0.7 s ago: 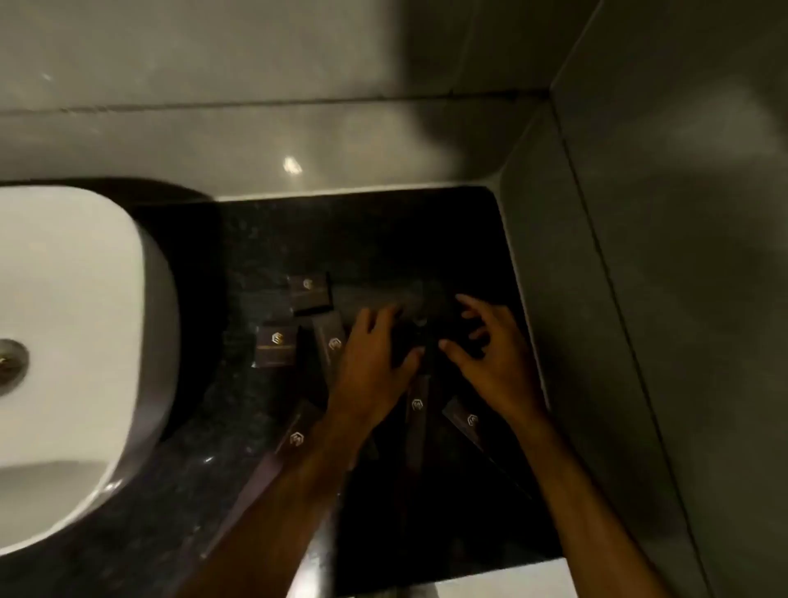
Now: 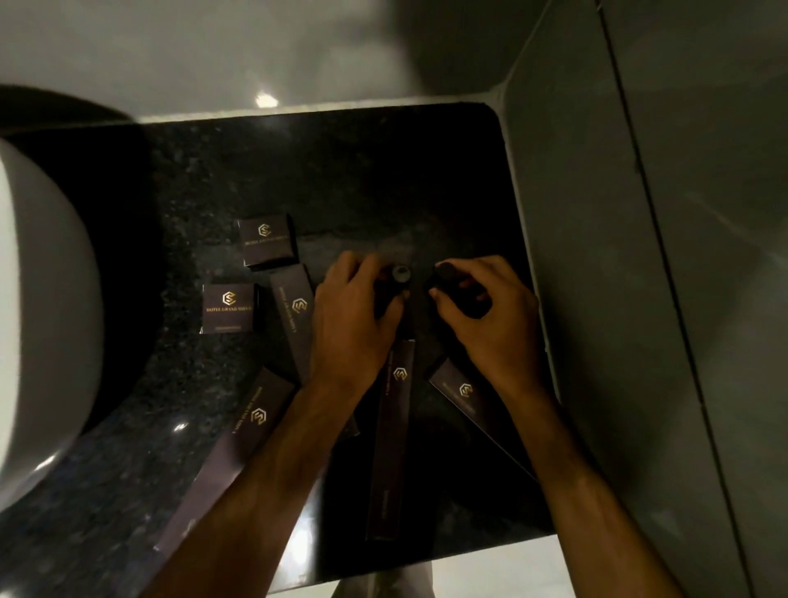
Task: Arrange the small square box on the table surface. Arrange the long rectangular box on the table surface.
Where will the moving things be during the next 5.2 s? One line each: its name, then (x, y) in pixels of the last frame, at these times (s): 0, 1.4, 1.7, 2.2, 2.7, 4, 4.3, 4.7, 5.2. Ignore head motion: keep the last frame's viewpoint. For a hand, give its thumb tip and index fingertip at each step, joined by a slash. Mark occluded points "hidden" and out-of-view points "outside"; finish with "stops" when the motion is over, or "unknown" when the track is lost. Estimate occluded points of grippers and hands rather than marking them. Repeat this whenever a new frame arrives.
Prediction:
small square brown box: (228, 308) (228, 308) (228, 308) (228, 308) (231, 310) (238, 321) stops
small square brown box: (266, 240) (266, 240) (266, 240) (266, 240) (267, 240) (302, 312) stops
long rectangular brown box: (224, 462) (231, 465) (236, 463) (249, 483) (247, 493) stops
long rectangular brown box: (305, 345) (305, 345) (305, 346) (328, 496) stops
left hand: (403, 295)/(391, 267) (265, 463)/(243, 413) (243, 518)/(207, 468) (285, 519)/(219, 488) (240, 349)/(222, 277) (242, 353)/(236, 286) stops
right hand: (437, 292)/(446, 265) (349, 413)/(350, 366) (284, 375)/(300, 311) (298, 521)/(329, 461) (276, 257)/(262, 210) (304, 343)/(295, 286) (306, 341)/(299, 286) stops

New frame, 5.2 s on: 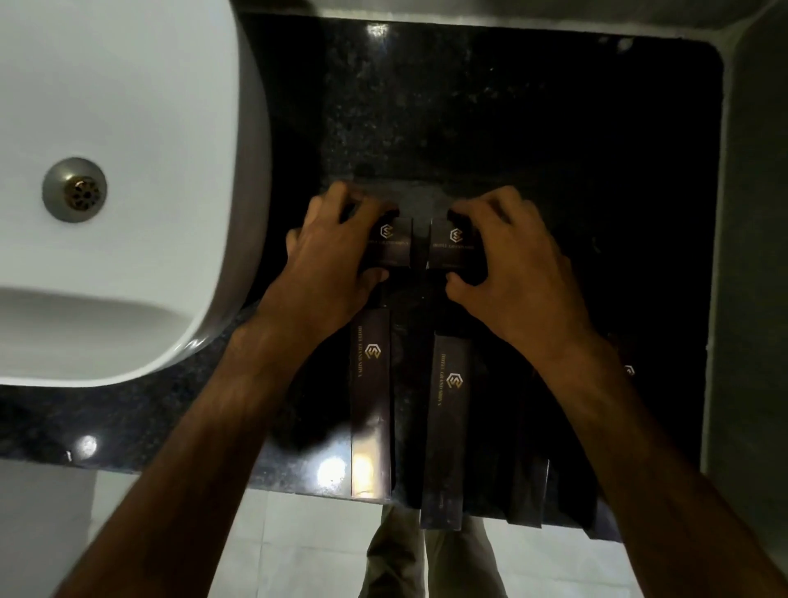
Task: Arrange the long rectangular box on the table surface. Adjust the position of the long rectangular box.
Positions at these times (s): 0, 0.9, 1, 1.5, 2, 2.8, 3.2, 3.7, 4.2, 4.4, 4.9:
long rectangular brown box: (371, 403) (384, 405) (383, 405) (381, 404) (381, 404) (393, 406) (393, 406) (385, 406) stops
long rectangular brown box: (447, 432) (449, 412) stops
long rectangular brown box: (532, 432) (532, 432) (532, 432) (532, 432) (532, 432) (572, 423) (576, 424) (570, 420) stops
long rectangular brown box: (605, 506) (605, 506) (605, 506) (605, 506) (630, 436) (617, 428) stops
left hand: (384, 276)/(394, 201) (362, 472)/(368, 388) (362, 469)/(368, 388) (365, 469)/(363, 387) (410, 457)/(394, 376) (564, 502)/(569, 395) (574, 500)/(585, 396) (373, 466)/(356, 351) (377, 471)/(362, 355) (383, 471)/(366, 358) (382, 468)/(361, 354)
right hand: (448, 278)/(458, 213) (440, 464)/(458, 382) (442, 463)/(460, 381) (443, 463)/(463, 385) (577, 485)/(611, 418) (618, 487)/(641, 417) (618, 495)/(656, 417) (439, 473)/(470, 367) (450, 472)/(464, 371) stops

